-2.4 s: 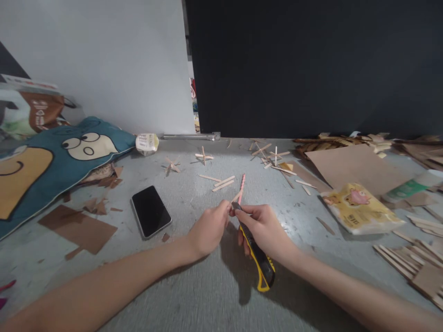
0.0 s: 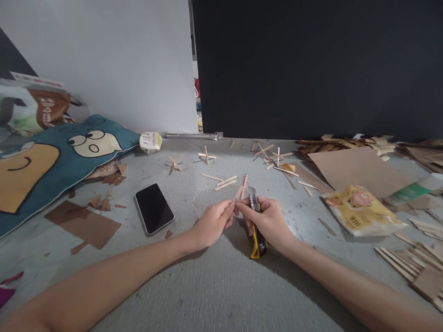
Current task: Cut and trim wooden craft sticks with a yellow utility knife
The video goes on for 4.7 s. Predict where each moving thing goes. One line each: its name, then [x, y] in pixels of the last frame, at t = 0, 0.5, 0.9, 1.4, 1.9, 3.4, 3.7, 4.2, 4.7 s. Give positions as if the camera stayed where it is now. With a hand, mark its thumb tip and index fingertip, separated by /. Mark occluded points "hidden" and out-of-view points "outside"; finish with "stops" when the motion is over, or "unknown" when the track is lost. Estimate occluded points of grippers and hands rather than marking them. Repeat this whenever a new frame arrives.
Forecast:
yellow and black utility knife: [255, 229] [270, 238] [264, 247] stops
wooden craft stick: [235, 200] [227, 197] [216, 187] [218, 186] [227, 191] [228, 200] stops
wooden craft stick: [226, 184] [226, 184] [226, 183] [242, 179] [233, 199] [236, 198] stops
left hand: [236, 202]/[231, 220] [232, 198]/[231, 198] [221, 191]/[220, 196] [223, 189]/[223, 196] [228, 199]/[229, 207] [234, 199]/[233, 200] [233, 198]/[233, 201] [234, 199]/[233, 203] [233, 197]/[231, 199]
right hand: [235, 203]/[241, 213] [236, 204]/[246, 222] [230, 184]/[224, 183] [239, 182]/[237, 187] [233, 200]/[235, 214] [238, 200]/[240, 213] [236, 199]/[234, 209] [238, 198]/[235, 209] [241, 201]/[239, 212]

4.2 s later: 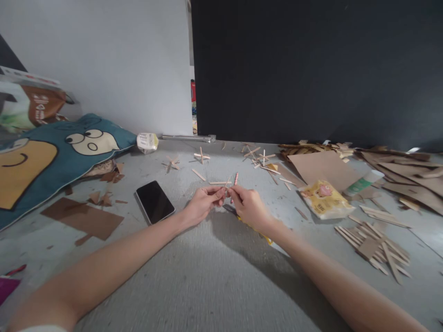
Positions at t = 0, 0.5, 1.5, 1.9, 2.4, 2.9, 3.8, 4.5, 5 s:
yellow and black utility knife: [255, 228] [255, 228] [251, 222] [272, 229] [253, 202] [262, 204] [258, 224] stops
wooden craft stick: [225, 191] [224, 191] [226, 193] [228, 194] [222, 183] [215, 181] [227, 192] [228, 195] [229, 195]
wooden craft stick: [230, 190] [230, 191] [251, 187] stops
left hand: [229, 191]/[227, 196] [228, 189]/[225, 193] [225, 196]/[229, 200] [228, 197]/[232, 197] [224, 185]/[221, 192] [223, 184]/[220, 192] [228, 197]/[222, 210] stops
right hand: [231, 191]/[229, 201] [233, 194]/[232, 204] [244, 219]/[249, 221] [258, 202]/[258, 196] [255, 195]/[246, 187] [243, 191]/[244, 192] [239, 211]/[234, 203] stops

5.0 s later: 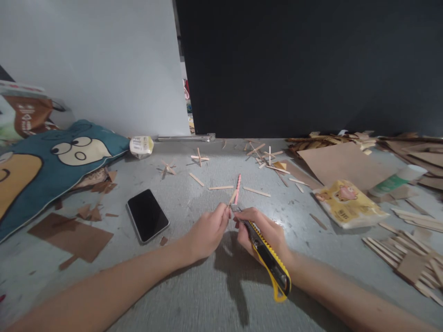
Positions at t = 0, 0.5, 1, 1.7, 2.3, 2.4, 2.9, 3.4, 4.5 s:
yellow and black utility knife: [264, 252] [264, 252] [263, 245] [272, 234] [267, 219] [267, 222] [264, 224] [266, 229] [268, 226]
wooden craft stick: [230, 204] [230, 204] [230, 203] [226, 199] [231, 210] [233, 213] [226, 201] [229, 199] [225, 210]
left hand: [229, 211]/[225, 223] [228, 212]/[226, 223] [223, 217]/[226, 222] [226, 217]/[225, 219] [233, 210]/[225, 226] [234, 211]/[226, 227] [231, 201]/[228, 203] [237, 207]/[234, 210] [239, 217]/[232, 214]
right hand: [243, 226]/[235, 220] [243, 226]/[235, 221] [238, 222]/[235, 224] [240, 212]/[236, 216] [244, 199]/[242, 194] [241, 201]/[243, 203] [236, 207]/[239, 208] [237, 208]/[240, 209] [238, 211]/[239, 213]

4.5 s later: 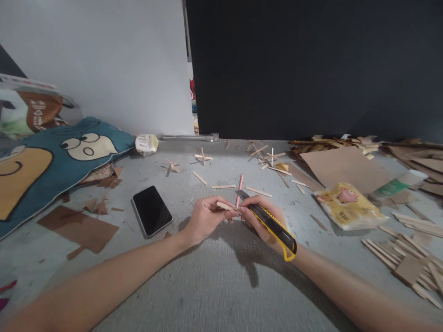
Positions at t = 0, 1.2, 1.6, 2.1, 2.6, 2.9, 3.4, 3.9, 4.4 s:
yellow and black utility knife: [269, 223] [270, 233] [267, 229] [265, 228] [262, 229] [268, 221] [273, 225] [254, 223] [256, 220]
wooden craft stick: [228, 207] [219, 192] [221, 193] [224, 195] [225, 198] [227, 199] [226, 208] [226, 211] [227, 211]
left hand: [242, 214]/[235, 211] [222, 186]/[227, 200] [223, 189]/[218, 206] [228, 191]/[221, 208] [229, 195]/[223, 205] [229, 197]/[227, 206] [231, 204]/[235, 212] [231, 210]/[233, 217] [234, 207]/[233, 210]
right hand: [241, 208]/[241, 210] [247, 212]/[245, 208] [245, 210]/[242, 198] [245, 214]/[239, 203] [243, 216]/[236, 207] [251, 205]/[245, 194] [251, 213]/[240, 205] [244, 212]/[232, 201] [249, 207]/[235, 197]

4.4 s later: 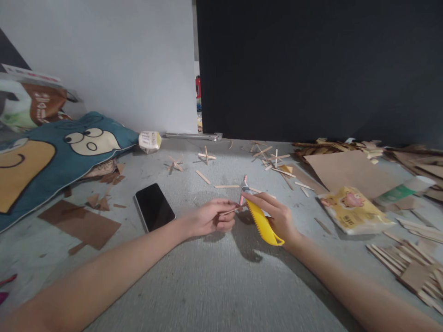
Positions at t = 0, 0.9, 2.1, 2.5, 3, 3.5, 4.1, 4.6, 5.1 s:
yellow and black utility knife: [260, 220] [245, 222] [245, 222] [245, 222] [245, 222] [245, 222] [245, 222] [243, 229] [250, 218]
wooden craft stick: [231, 211] [229, 196] [228, 190] [231, 191] [217, 185] [226, 190] [222, 186] stops
wooden craft stick: [263, 193] [257, 197] [245, 194] [244, 199] [257, 186] [256, 197] [257, 190] [263, 196] [263, 196]
left hand: [238, 207]/[237, 210] [234, 197]/[228, 199] [233, 193]/[236, 191] [234, 194]/[237, 194] [224, 190]/[223, 185] [224, 194]/[226, 190] [223, 190]/[223, 186] [226, 191]/[225, 186] [227, 190]/[225, 189]
right hand: [253, 208]/[239, 196] [258, 194]/[260, 199] [250, 199]/[245, 201] [247, 202]/[242, 201] [260, 192]/[255, 191] [260, 194]/[259, 198] [257, 196]/[252, 193] [233, 225]/[234, 219] [247, 212]/[238, 205]

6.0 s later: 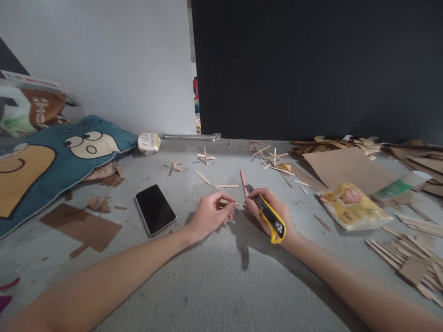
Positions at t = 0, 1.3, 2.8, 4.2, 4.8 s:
yellow and black utility knife: [267, 214] [273, 228] [271, 231] [270, 232] [266, 227]
wooden craft stick: [233, 203] [227, 196] [231, 186] [237, 192] [233, 192]
left hand: [239, 203]/[235, 205] [235, 195]/[234, 199] [234, 196]/[231, 207] [233, 203]/[231, 213] [229, 203]/[229, 212]
right hand: [248, 201]/[252, 199] [252, 213]/[250, 204] [248, 219]/[249, 204] [248, 214]/[247, 209] [244, 209]/[243, 207]

